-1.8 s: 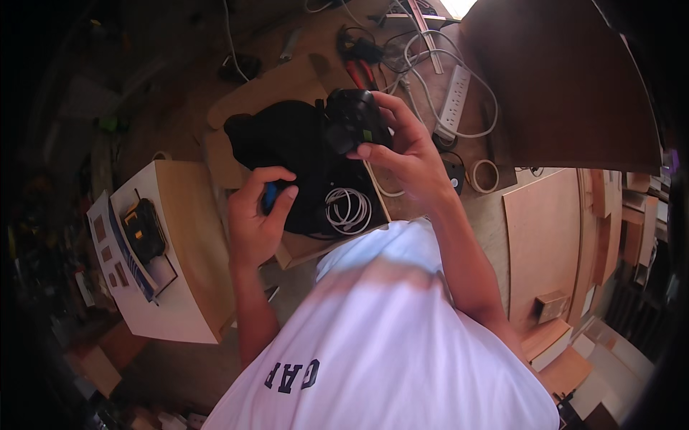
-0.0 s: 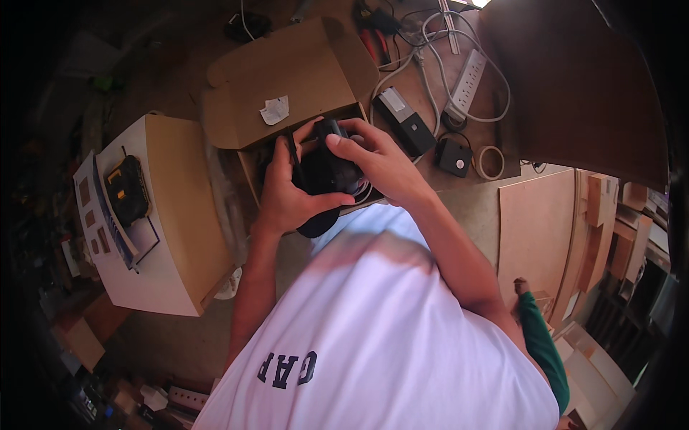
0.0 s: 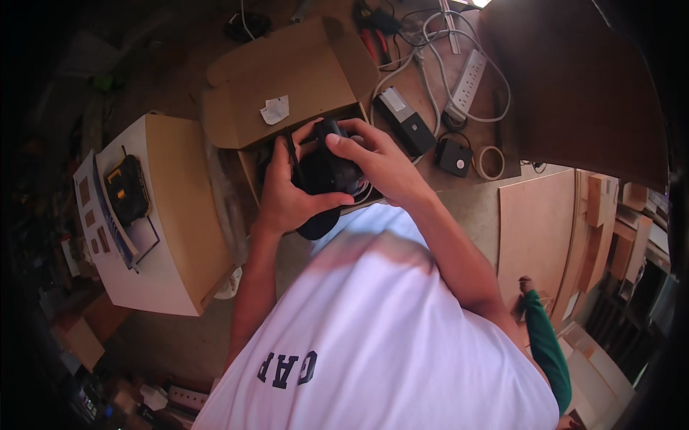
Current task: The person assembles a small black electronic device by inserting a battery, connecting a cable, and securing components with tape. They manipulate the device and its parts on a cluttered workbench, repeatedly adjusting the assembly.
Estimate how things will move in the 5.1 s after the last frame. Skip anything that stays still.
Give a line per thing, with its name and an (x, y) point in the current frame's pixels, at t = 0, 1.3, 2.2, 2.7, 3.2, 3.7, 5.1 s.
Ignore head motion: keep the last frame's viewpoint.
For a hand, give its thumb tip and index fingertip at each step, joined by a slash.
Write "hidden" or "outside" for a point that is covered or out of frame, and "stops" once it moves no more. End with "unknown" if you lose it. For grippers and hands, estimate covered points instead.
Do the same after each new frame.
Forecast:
black dual-lens camera device: (338, 154) (346, 160) (243, 173) (253, 178) (307, 174) (379, 121) hidden
black baseball cap: (317, 199) (323, 215) (277, 220) (277, 226) (304, 242) (356, 180) outside
black connector cable: (293, 150) (292, 155) (223, 145) (218, 148) (247, 173) (288, 195) (310, 122)
left hand: (354, 201)/(314, 122) (357, 201)/(313, 132) (184, 210)/(239, 129) (186, 215)/(243, 150) (300, 225)/(289, 155) (320, 181)/(313, 182) (169, 102)/(213, 62)
right hand: (329, 137)/(328, 133) (340, 140)/(330, 130) (329, 177)/(333, 135) (333, 173)/(333, 132) (344, 184)/(344, 99) (392, 145)/(362, 94) unknown

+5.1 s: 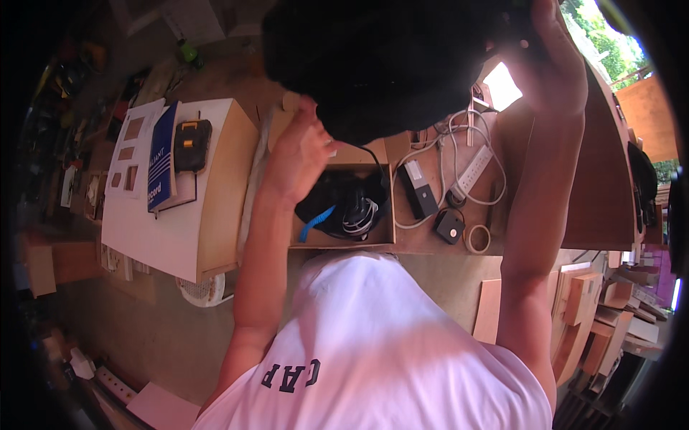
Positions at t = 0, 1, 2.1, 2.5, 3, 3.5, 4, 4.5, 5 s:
black dual-lens camera device: (508, 27) (463, 83) (393, 171) (416, 175) (392, 247) (400, 159) (399, 140) (374, 128) (369, 160)
black baseball cap: (377, 64) (361, 109) (339, 170) (331, 167) (303, 203) (312, 173) (363, 186) (364, 182) (353, 195)
black connector cable: (368, 153) (358, 188) (405, 151) (426, 154) (408, 181) (467, 126) (444, 96) (456, 162) (430, 119)
left hand: (291, 96)/(322, 89) (269, 169)/(290, 134) (279, 194)/(328, 181) (258, 195)/(304, 162) (208, 231)/(205, 187) (194, 238)/(214, 199) (387, 173)/(387, 102) (366, 142)/(359, 112) (361, 176)/(375, 127)
right hand: (518, 4)/outside (486, 65)/(474, 75) (424, 131)/(414, 139) (455, 141)/(446, 143) (394, 195)/(397, 192) (423, 147)/(449, 126) (406, 144)/(453, 95) (511, 133)/(497, 126) (455, 135)/(429, 129)

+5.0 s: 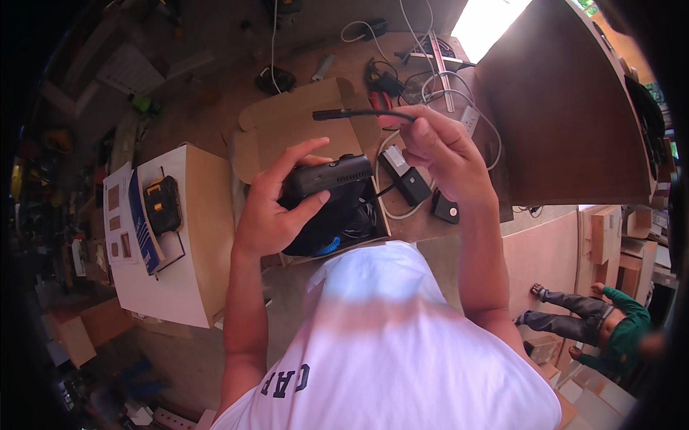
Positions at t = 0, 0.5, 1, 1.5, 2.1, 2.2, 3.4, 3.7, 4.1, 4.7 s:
black dual-lens camera device: (328, 177) (328, 185) (330, 208) (327, 218) (327, 215) (327, 213) (340, 223) (349, 231) (352, 238) (346, 227)
black baseball cap: (321, 220) (324, 225) (310, 194) (316, 203) (321, 239) (323, 239) (293, 191) (306, 164) (316, 172) (329, 177)
black connector cable: (382, 113) (379, 164) (378, 210) (363, 241) (366, 246) (368, 246) (357, 246) (405, 241) (389, 260) (394, 241)
left hand: (325, 196)/(324, 140) (325, 202)/(323, 162) (322, 228)/(316, 181) (331, 230)/(325, 192) (340, 224)/(334, 190) (341, 220)/(337, 188) (326, 253)/(333, 250) (333, 264)/(307, 241) (340, 272)/(314, 250) (323, 258)/(299, 241)
right hand: (416, 125)/(384, 124) (399, 160)/(382, 144) (389, 208)/(372, 186) (359, 225)/(348, 206) (353, 215)/(345, 200) (353, 213)/(347, 196) (365, 263)/(360, 253) (373, 281)/(381, 201) (348, 246)/(359, 221) (375, 272)/(358, 193)

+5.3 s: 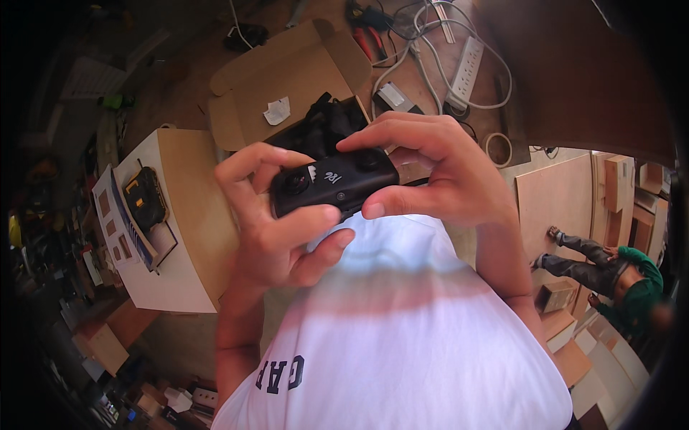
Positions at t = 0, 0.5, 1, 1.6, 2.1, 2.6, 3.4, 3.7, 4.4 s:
black dual-lens camera device: (335, 185) (331, 167) (301, 140) (305, 143) (276, 121) (260, 114) (263, 137) (268, 143) (282, 148)
black baseball cap: (318, 131) (337, 214) (324, 195) (328, 181) (328, 163) (320, 158) (319, 172) (318, 185) (322, 190)
black connector cable: (409, 184) (427, 233) (424, 129) (432, 123) (408, 47) (345, 67) (349, 103) (376, 214) (333, 98)
left hand: (338, 208)/(340, 219) (334, 192)/(314, 157) (302, 156)/(275, 126) (312, 164)/(282, 149) (271, 141)/(232, 125) (243, 132)/(216, 117) (256, 162)/(220, 143) (246, 170)/(212, 149) (283, 162)/(244, 152)
right hand: (364, 215)/(347, 148) (348, 148)/(338, 134) (371, 141)/(368, 91) (382, 183)/(375, 183) (412, 131)/(387, 121) (380, 105)/(363, 60) (354, 106)/(345, 96) (335, 131)/(331, 121) (321, 140)/(338, 116)

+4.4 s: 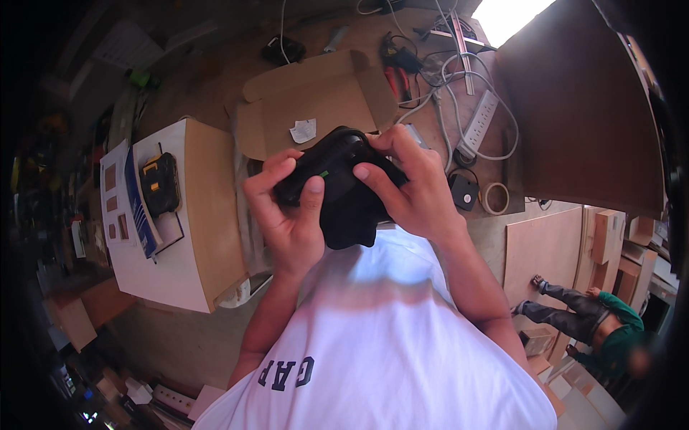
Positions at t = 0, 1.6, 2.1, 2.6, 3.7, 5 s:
black dual-lens camera device: (321, 168) (372, 220) (376, 233) (377, 230) (378, 237) (363, 215)
black baseball cap: (350, 213) (338, 166) (340, 171) (343, 169) (344, 150) (329, 159)
black connector cable: (374, 133) (416, 232) (410, 248) (411, 246) (431, 231) (399, 236)
left hand: (319, 181)/(285, 164) (370, 259)/(340, 171) (370, 272)/(351, 190) (367, 264)/(357, 210) (370, 253)/(348, 214) (363, 258)/(335, 190)
right hand: (357, 168)/(375, 150) (376, 266)/(371, 185) (386, 268)/(374, 210) (387, 251)/(375, 209) (388, 245)/(392, 243) (367, 245)/(362, 178)

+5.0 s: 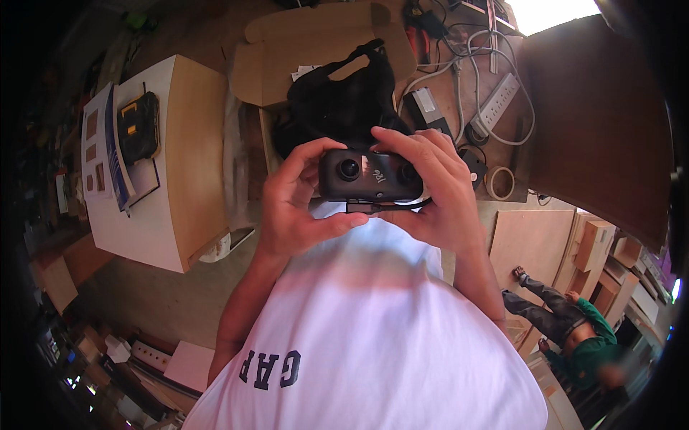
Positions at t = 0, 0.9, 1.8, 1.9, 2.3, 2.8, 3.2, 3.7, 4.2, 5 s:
black dual-lens camera device: (370, 176) (375, 180) (375, 186) (377, 187) (379, 184) (379, 187) (380, 189) (365, 178) (292, 106) (297, 120)
black baseball cap: (339, 105) (337, 105) (334, 109) (333, 105) (339, 104) (354, 105) (354, 110) (348, 108) (343, 125) (352, 137)
black connector cable: (409, 206) (404, 210) (409, 216) (409, 216) (413, 215) (422, 216) (409, 217) (418, 195) (361, 78) (384, 57)
left hand: (364, 226)/(341, 143) (368, 222)/(351, 151) (378, 235)/(352, 149) (378, 236)/(354, 150) (383, 231)/(358, 147) (380, 234)/(363, 150) (370, 231)/(362, 160) (363, 212)/(341, 148) (238, 123)/(256, 124) (258, 124)/(296, 134)
right hand: (369, 212)/(377, 132) (374, 220)/(377, 155) (382, 228)/(382, 160) (384, 229)/(383, 161) (386, 226)/(386, 159) (385, 224)/(387, 163) (382, 228)/(384, 164) (390, 211)/(397, 137) (406, 148)/(421, 111) (361, 132)/(354, 104)

